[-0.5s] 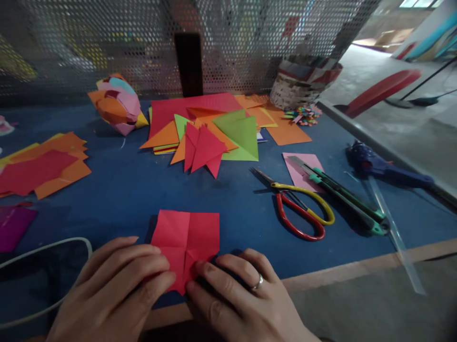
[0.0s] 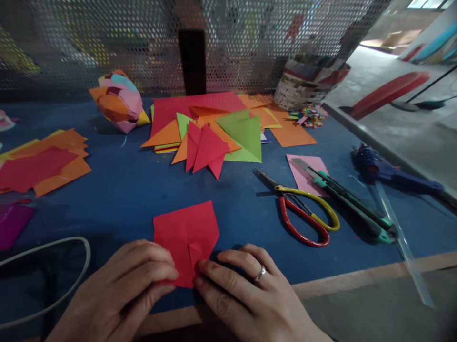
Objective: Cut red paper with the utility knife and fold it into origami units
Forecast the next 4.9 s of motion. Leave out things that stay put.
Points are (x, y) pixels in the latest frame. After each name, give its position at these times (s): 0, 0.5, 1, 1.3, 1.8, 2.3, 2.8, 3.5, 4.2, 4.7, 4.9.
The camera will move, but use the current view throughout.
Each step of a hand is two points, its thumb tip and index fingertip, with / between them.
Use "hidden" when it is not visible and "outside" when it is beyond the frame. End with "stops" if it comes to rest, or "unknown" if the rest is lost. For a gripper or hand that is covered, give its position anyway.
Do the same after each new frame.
left hand: (160, 280)/(173, 281) (187, 257)/(181, 263) (189, 257)/(182, 263) (191, 256)/(181, 266) (190, 257)/(179, 258) (184, 249)/(174, 245) (181, 264)/(181, 267) (188, 261)/(180, 272) (185, 263)/(178, 270) (179, 262)/(175, 269) (183, 258)/(173, 263)
right hand: (212, 290)/(196, 282) (210, 284)/(195, 281) (207, 286)/(197, 283) (210, 290)/(200, 285) (200, 280)/(191, 281) (199, 279)/(191, 280) (211, 289)/(195, 282) (202, 290)/(193, 288) (206, 289)/(193, 284) (199, 287)/(186, 281) (197, 284)/(190, 286)

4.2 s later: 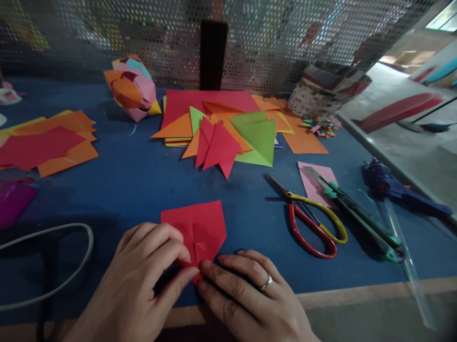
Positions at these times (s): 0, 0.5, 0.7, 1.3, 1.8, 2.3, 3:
left hand: (190, 261)/(183, 267) (184, 259)/(181, 266) (188, 256)/(178, 259) (188, 246)/(177, 253) (192, 248)/(175, 248) (180, 247)/(160, 237) (147, 269)/(175, 244)
right hand: (213, 290)/(198, 284) (206, 287)/(191, 279) (204, 284)/(194, 285) (202, 286)/(194, 285) (203, 284)/(195, 285) (201, 286)/(194, 284) (200, 288)/(190, 283)

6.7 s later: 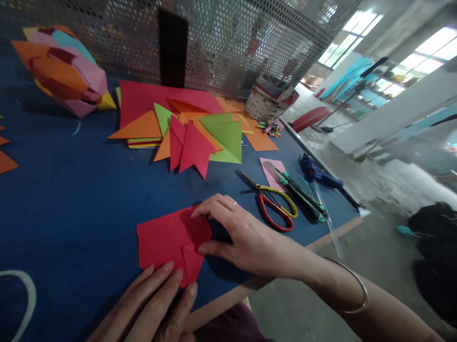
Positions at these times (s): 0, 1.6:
right hand: (196, 251)/(193, 222) (198, 260)/(193, 214)

